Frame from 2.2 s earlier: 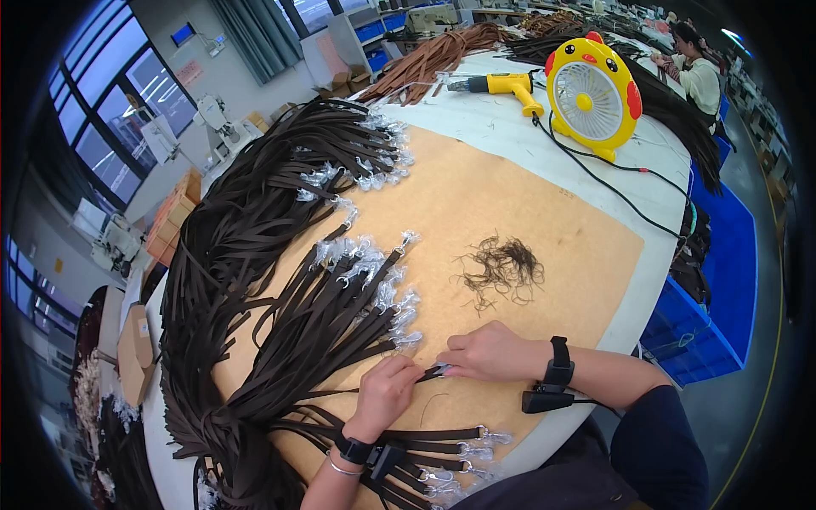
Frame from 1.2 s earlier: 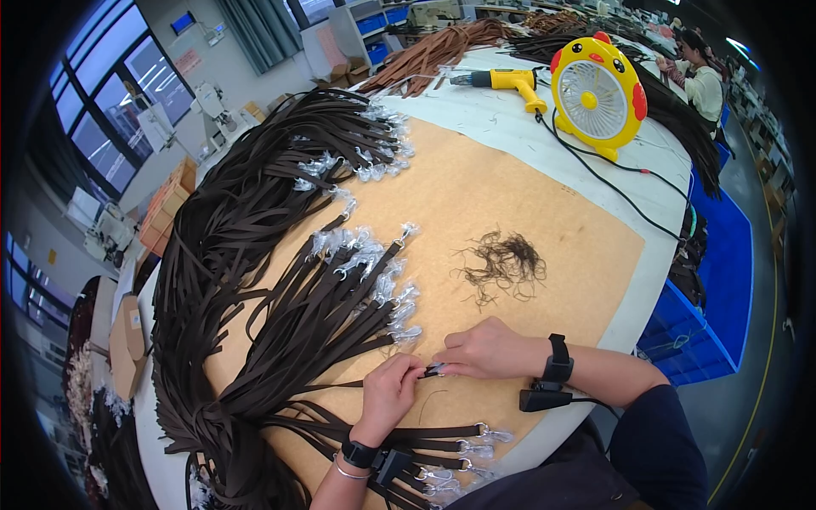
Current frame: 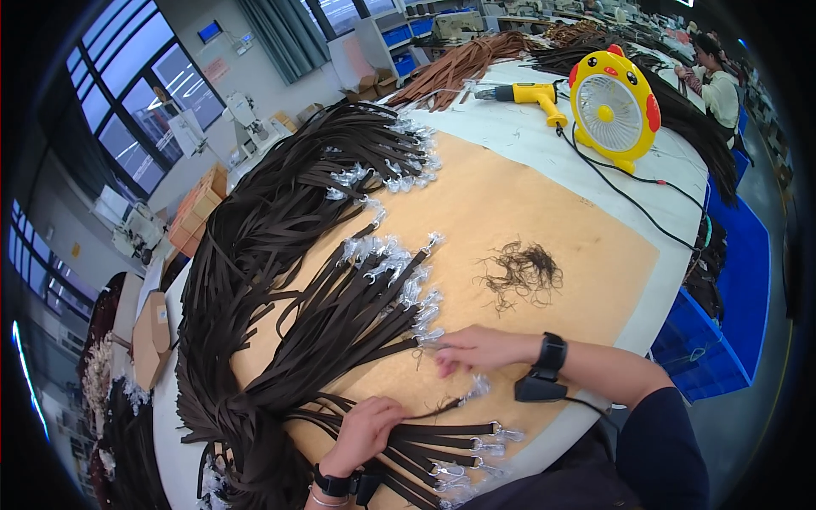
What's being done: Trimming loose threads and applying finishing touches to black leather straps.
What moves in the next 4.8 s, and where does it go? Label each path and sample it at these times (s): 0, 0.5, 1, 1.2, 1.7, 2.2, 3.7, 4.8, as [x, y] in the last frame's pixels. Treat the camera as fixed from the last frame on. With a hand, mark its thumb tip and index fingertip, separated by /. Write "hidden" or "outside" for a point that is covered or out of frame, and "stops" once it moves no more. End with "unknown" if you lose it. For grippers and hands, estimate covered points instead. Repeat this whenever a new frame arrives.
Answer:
small thread snips: [440, 346] [434, 358] [446, 327] [463, 300] [443, 318] hidden [458, 358] [451, 365]
black leather strap with clasp: [436, 412] [437, 438] stops
black leather strap with clasp: hidden hidden [395, 349] [418, 346] [431, 350] [442, 377] [440, 371] [436, 371]
left hand: [395, 422]/[410, 414] [396, 385]/[397, 372] [373, 313]/[373, 321] [417, 352]/[418, 359] [434, 358]/[432, 347] [440, 377]/[444, 367] [459, 375]/[435, 371] [443, 376]/[440, 376]
right hand: [440, 353]/[443, 362] [435, 367]/[435, 372] [445, 338]/[442, 345] [461, 306]/[456, 314] [449, 320]/[457, 318] [445, 316]/[456, 314] [467, 367]/[465, 352] [462, 374]/[460, 364]

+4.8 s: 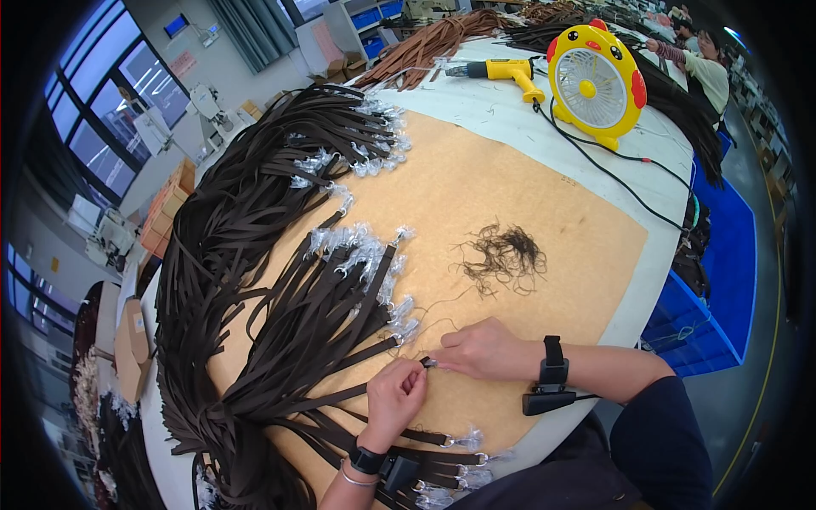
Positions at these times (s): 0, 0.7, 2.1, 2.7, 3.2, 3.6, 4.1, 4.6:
small thread snips: [431, 361] [428, 361] [448, 341] [451, 340] [447, 329] [450, 328] [456, 347] [461, 355]
black leather strap with clasp: [416, 366] [413, 367] [412, 359] [411, 362] [402, 356] [401, 355] [410, 364] [420, 378]
left hand: [424, 372]/[420, 373] [416, 371]/[414, 370] [408, 366]/[402, 359] [407, 373]/[401, 368] [424, 397]/[430, 380] [416, 397]/[417, 389] [406, 354]/[414, 380] [425, 371]/[419, 369]
right hand: [444, 370]/[441, 359] [439, 370]/[434, 359] [435, 355]/[439, 352] [435, 353]/[439, 355] [434, 342]/[437, 342] [434, 343]/[435, 341] [446, 358]/[439, 350] [456, 377]/[451, 369]

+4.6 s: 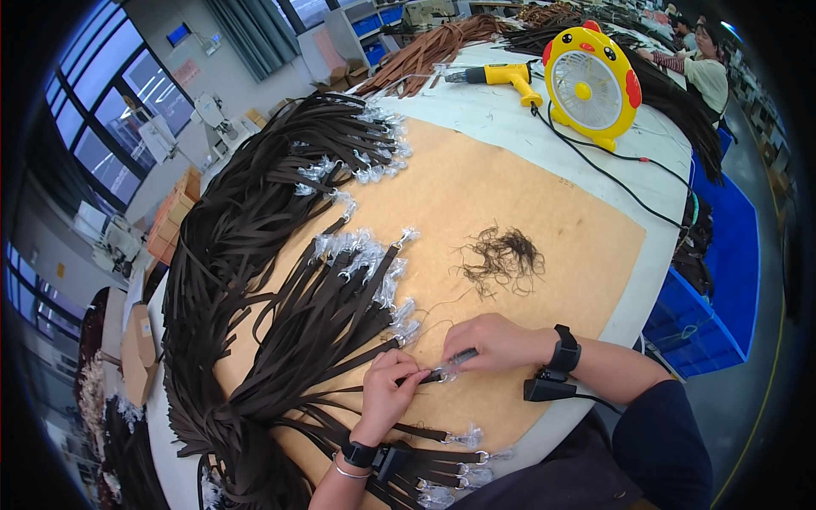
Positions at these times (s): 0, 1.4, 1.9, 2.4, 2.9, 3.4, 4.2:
small thread snips: [462, 356] [451, 343] [439, 377] [439, 377] [435, 378] [433, 378] hidden
black leather strap with clasp: [422, 379] [427, 381] [426, 382] [425, 383] [423, 384] [423, 385] [402, 388]
left hand: [427, 372]/[421, 370] [428, 374]/[424, 371] [428, 373]/[423, 373] [422, 374]/[419, 371] [419, 370]/[420, 369] [422, 368]/[424, 367] [384, 391]/[385, 378]
right hand: [456, 378]/[452, 369] [444, 355]/[446, 341] [447, 383]/[444, 371] [450, 383]/[455, 374] [446, 385]/[448, 375] [444, 387]/[447, 376] [430, 426]/[403, 416]

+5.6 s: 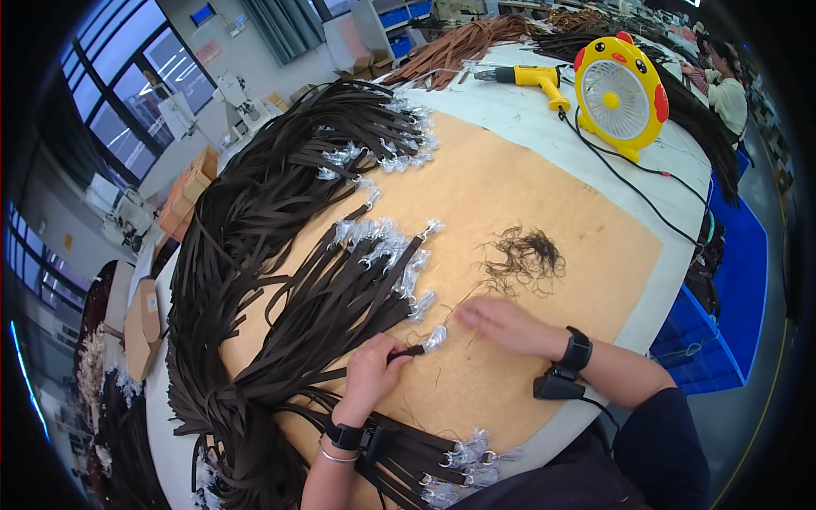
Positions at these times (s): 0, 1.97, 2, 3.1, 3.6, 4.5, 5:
small thread snips: hidden [456, 351] [456, 349] [447, 356] [444, 359] [441, 359] [456, 352]
black leather strap with clasp: [405, 353] [430, 366] [430, 366] [431, 364] [430, 365] [430, 365] [423, 366]
left hand: [404, 356]/[394, 345] [435, 367]/[434, 356] [436, 367]/[435, 355] [431, 359]/[427, 356] [433, 358]/[428, 357] [427, 354]/[425, 356] [409, 345]/[407, 324]
right hand: [463, 315]/[458, 316] [453, 365]/[460, 359] [453, 364]/[460, 358] [457, 366]/[460, 349] [463, 361]/[464, 357] [454, 366]/[458, 358] [458, 367]/[467, 349]

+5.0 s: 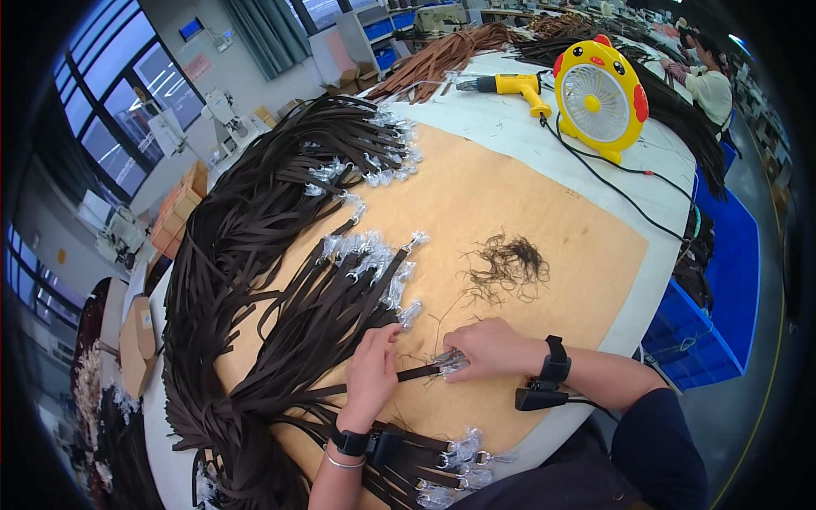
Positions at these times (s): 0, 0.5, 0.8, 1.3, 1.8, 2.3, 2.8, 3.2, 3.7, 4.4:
small thread snips: [446, 358] [452, 346] [440, 372] [455, 359] [436, 372] [435, 375] [434, 377] [432, 378] [454, 341] [431, 364]
black leather strap with clasp: [414, 374] [403, 369] [415, 374] [421, 375] [424, 378] [425, 382] [424, 382] [422, 383] [419, 386] [421, 409]
left hand: [400, 354]/[397, 333] [413, 376]/[401, 367] [425, 364]/[426, 380] [421, 367]/[423, 365] [423, 367]/[424, 367] [424, 368]/[427, 368] [419, 367]/[421, 375] [419, 370]/[420, 378] [403, 373]/[410, 349] [393, 407]/[399, 401]
right hand: [449, 373]/[457, 355] [442, 363]/[445, 354] [449, 372]/[442, 366] [451, 375]/[448, 362] [447, 380]/[445, 370] [448, 382]/[442, 373] [446, 383]/[443, 374] [443, 386]/[439, 377] [448, 353]/[448, 349] [421, 365]/[420, 365]

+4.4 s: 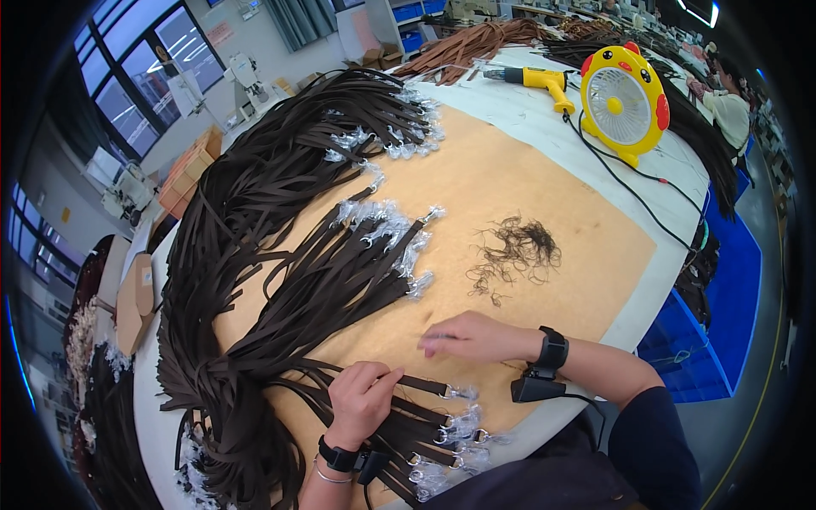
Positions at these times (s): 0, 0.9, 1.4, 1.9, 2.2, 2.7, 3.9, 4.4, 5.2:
small thread snips: [437, 337] [434, 375] [450, 345] [467, 308] [474, 302] [471, 303] [502, 242] [495, 249] [441, 262]
black leather strap with clasp: [421, 384] [421, 407] hidden hidden hidden hidden hidden hidden hidden
small bunch of black straps with clasps: [404, 426] [381, 427] [385, 431] [388, 413] [236, 453] [247, 448] stops
large bunch of black straps with clasps: [334, 287] [334, 287] [334, 287] [334, 287] [334, 287] [334, 287] [338, 309] [337, 300] [337, 296]
black leather strap with clasp: hidden hidden hidden hidden hidden hidden [424, 267] [428, 270] [424, 297]
left hand: [394, 379]/[401, 373] [369, 430]/[371, 400] [382, 464]/[387, 399] [409, 428]/[410, 413] [203, 450]/[200, 443] outside [322, 290]/[316, 304] [382, 311]/[381, 301] [438, 321]/[418, 294]
right hand: [428, 336]/[425, 338] [435, 382]/[434, 376] [453, 352]/[442, 341] [470, 311]/[465, 307] [475, 304]/[470, 299] [470, 305]/[468, 300] [505, 247]/[500, 237] [494, 251]/[489, 244] [433, 267]/[434, 258]

